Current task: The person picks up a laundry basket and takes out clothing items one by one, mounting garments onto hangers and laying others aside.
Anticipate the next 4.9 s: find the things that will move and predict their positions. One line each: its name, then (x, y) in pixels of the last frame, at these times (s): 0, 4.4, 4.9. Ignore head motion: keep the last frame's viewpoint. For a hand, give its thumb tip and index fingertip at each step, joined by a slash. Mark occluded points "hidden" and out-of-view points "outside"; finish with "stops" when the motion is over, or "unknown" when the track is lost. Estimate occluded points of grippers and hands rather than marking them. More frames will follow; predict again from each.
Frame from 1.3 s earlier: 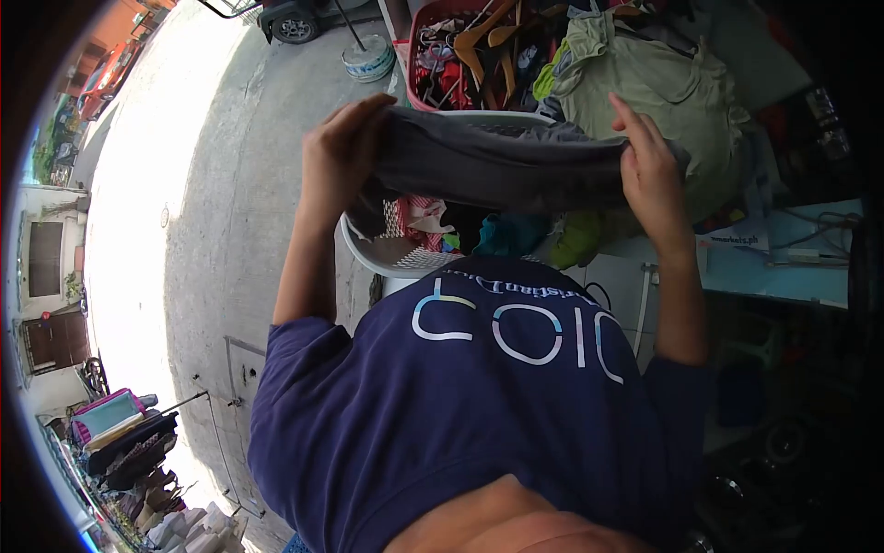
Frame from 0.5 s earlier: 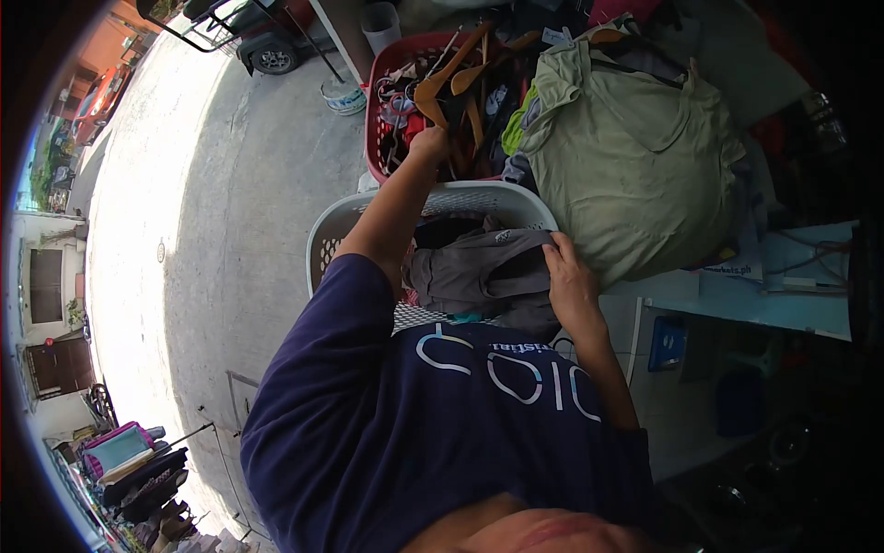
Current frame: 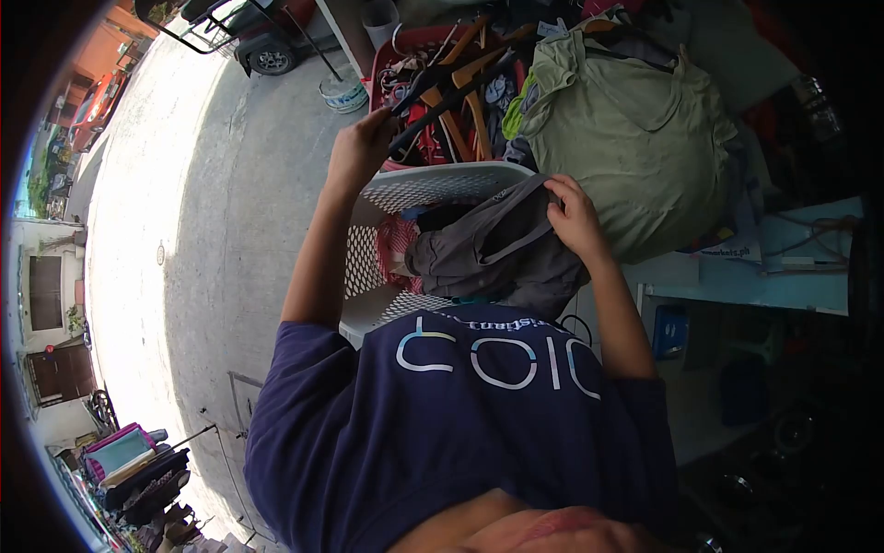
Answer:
gray T-shirt: (500, 253) (628, 169) (629, 141)
black top: (442, 217) (442, 217) (461, 236)
left hand: (392, 125)/(388, 116) (548, 130)/(542, 119) (444, 229)/(450, 229)
right hand: (554, 204)/(548, 183) (652, 178)/(680, 156) (555, 194)/(560, 157)

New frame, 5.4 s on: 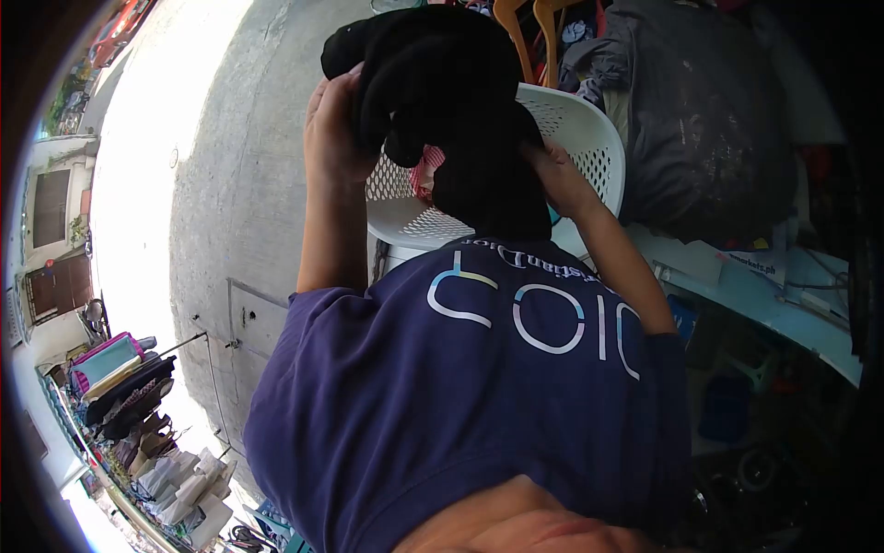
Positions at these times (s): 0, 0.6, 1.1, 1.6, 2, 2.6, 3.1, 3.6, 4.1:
black top: (449, 104) (478, 137) (488, 165) (516, 131) (542, 183) (569, 181) (558, 176) (553, 169) (512, 153)
wooden hanger: (547, 21) (547, 21) (547, 21) (547, 21) (547, 21) outside (457, 1) (387, 148) outside
left hand: (387, 97)/(407, 75) (433, 132)/(442, 117) (492, 167)/(499, 127) (520, 170)/(523, 140) (530, 20)/(536, 40) (575, 13)/(564, 8) (428, 59)/(430, 44) (368, 190)/(370, 163) (441, 107)/(372, 51)
right hand: (519, 142)/(498, 134) (621, 123)/(608, 114) (527, 111)/(530, 106) (522, 138)/(517, 138) (585, 250)/(552, 211) (621, 185)/(619, 156) (606, 122)/(601, 125) (576, 93)/(589, 99) (542, 53)/(571, 35)

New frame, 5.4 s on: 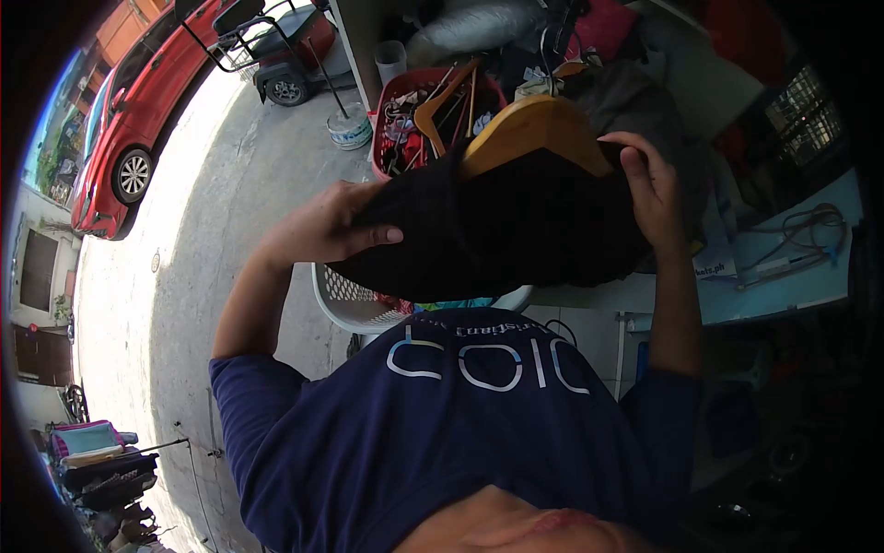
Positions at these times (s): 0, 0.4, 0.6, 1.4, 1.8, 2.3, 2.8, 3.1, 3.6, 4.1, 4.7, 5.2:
black top: (511, 228) (528, 217) (554, 190) (630, 146) stops
wooden hanger: (539, 124) (593, 140) (617, 115) (611, 72) stops
pink and white striped shirt: (433, 244) (433, 244) (433, 244) (433, 244) (433, 244) (433, 244) (433, 244) (433, 244) (433, 244) (433, 244) (442, 231) (454, 244)
left hand: (403, 231)/(406, 180) (472, 185)/(479, 149) (485, 145)/(486, 94) outside unknown
right hand: (627, 142)/(616, 128) (607, 130)/(618, 106) (643, 97)/(644, 89) outside unknown

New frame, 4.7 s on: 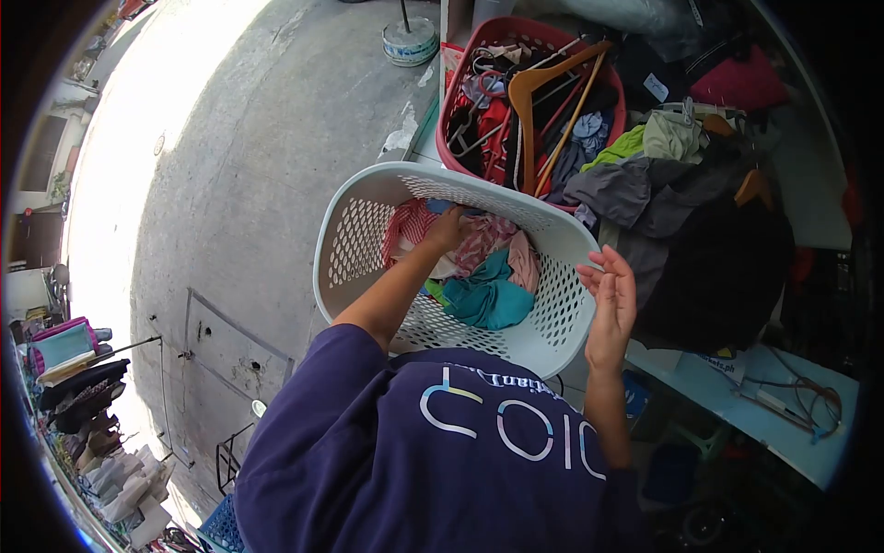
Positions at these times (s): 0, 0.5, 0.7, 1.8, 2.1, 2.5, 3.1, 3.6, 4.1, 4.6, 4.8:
wooden hanger with crossbar: (528, 88) (528, 88) (528, 88) (528, 88) (528, 88) (528, 88) (528, 88) (524, 75) (461, 69) (311, 310) (376, 298)
pink and white striped shirt: (477, 242) (487, 290) (478, 308) (474, 324) (406, 306) (489, 390) (533, 305) (526, 290) (552, 297) (572, 289) (547, 309)
left hand: (475, 236)/(459, 208) (454, 316)/(459, 300) (440, 335)/(455, 320) (420, 328)/(477, 245) (224, 376)/(258, 274) (244, 254)/(247, 239) (507, 182)/(489, 179) (530, 109)/(508, 88) (453, 132)/(453, 105) (284, 357)/(292, 324) (353, 346)/(362, 311)
right hand: (612, 278)/(606, 250) (518, 317)/(533, 275) (503, 322)/(510, 278) (468, 374)/(491, 340) (521, 334)/(527, 300) (680, 349)/(695, 310) (584, 295)/(566, 288) (570, 306)/(562, 283) (593, 293)/(584, 264) (612, 268)/(596, 221) (572, 288)/(558, 242)

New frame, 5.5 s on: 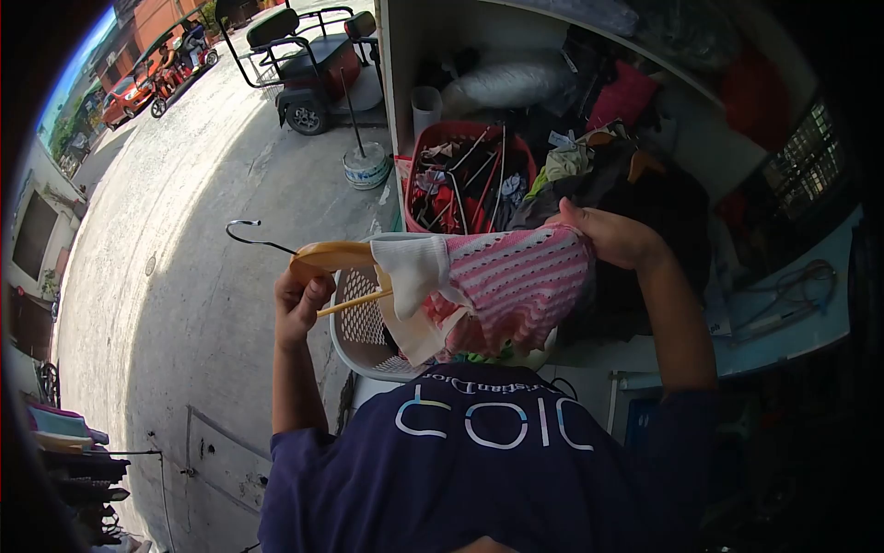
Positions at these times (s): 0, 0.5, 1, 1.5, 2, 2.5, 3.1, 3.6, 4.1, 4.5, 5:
wooden hanger with crossbar: (331, 260) (305, 266) (394, 218) (422, 132) (486, 163) (486, 225) (559, 248) (589, 253) (590, 284) (556, 292) (547, 268)
pink and white striped shirt: (490, 288) (491, 238) (517, 290) (526, 250) (468, 260) (505, 288) (499, 294) (519, 300) (529, 318) (514, 313) (513, 288)
left hand: (315, 282)/(326, 269) (308, 293)/(328, 279) (385, 238)/(388, 217) (442, 227)/(451, 222) (289, 213)/(352, 193) (384, 238)/(414, 256) (320, 242)/(357, 228) (382, 301)/(397, 283) (420, 341)/(438, 340) (419, 313)/(418, 301) (413, 242)/(416, 228)
right hand: (557, 206)/(539, 238) (589, 181)/(591, 169) (548, 246)/(564, 220) (562, 210)/(572, 186) (563, 245)/(566, 224) (557, 226)/(543, 205) (604, 257)/(598, 229) (630, 254)/(620, 237) (617, 289)/(611, 268) (583, 298)/(589, 276) (569, 287)/(581, 263)

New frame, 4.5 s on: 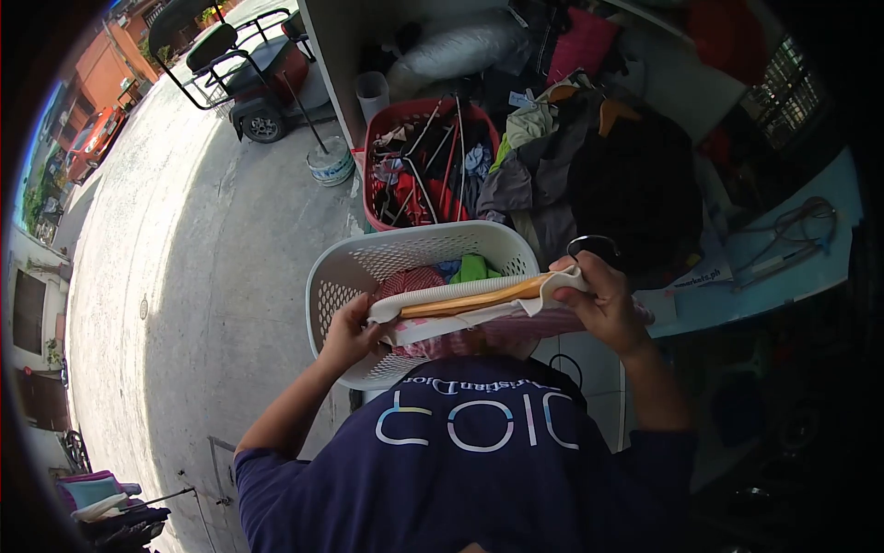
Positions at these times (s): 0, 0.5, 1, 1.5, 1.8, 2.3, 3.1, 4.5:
wooden hanger with crossbar: (525, 289) (510, 262) (493, 286) (515, 283) (516, 272) (503, 259) (505, 211) hidden
pink and white striped shirt: (483, 315) (477, 289) (437, 296) (453, 304) (444, 306) (467, 288) (489, 268) (633, 188)
left hand: (388, 325)/(385, 312) (365, 254)/(365, 239) (350, 241)/(357, 237) (365, 292)/(372, 276) (357, 285)/(352, 262) (365, 281)/(368, 260) (446, 233)/(458, 184) (614, 139)/(615, 124)
right hand: (556, 294)/(560, 266) (538, 285)/(547, 255) (512, 314)/(515, 291) (538, 297)/(551, 262) (535, 290)/(547, 258) (528, 268)/(535, 243) (558, 233)/(575, 186) (702, 335)/(693, 332)

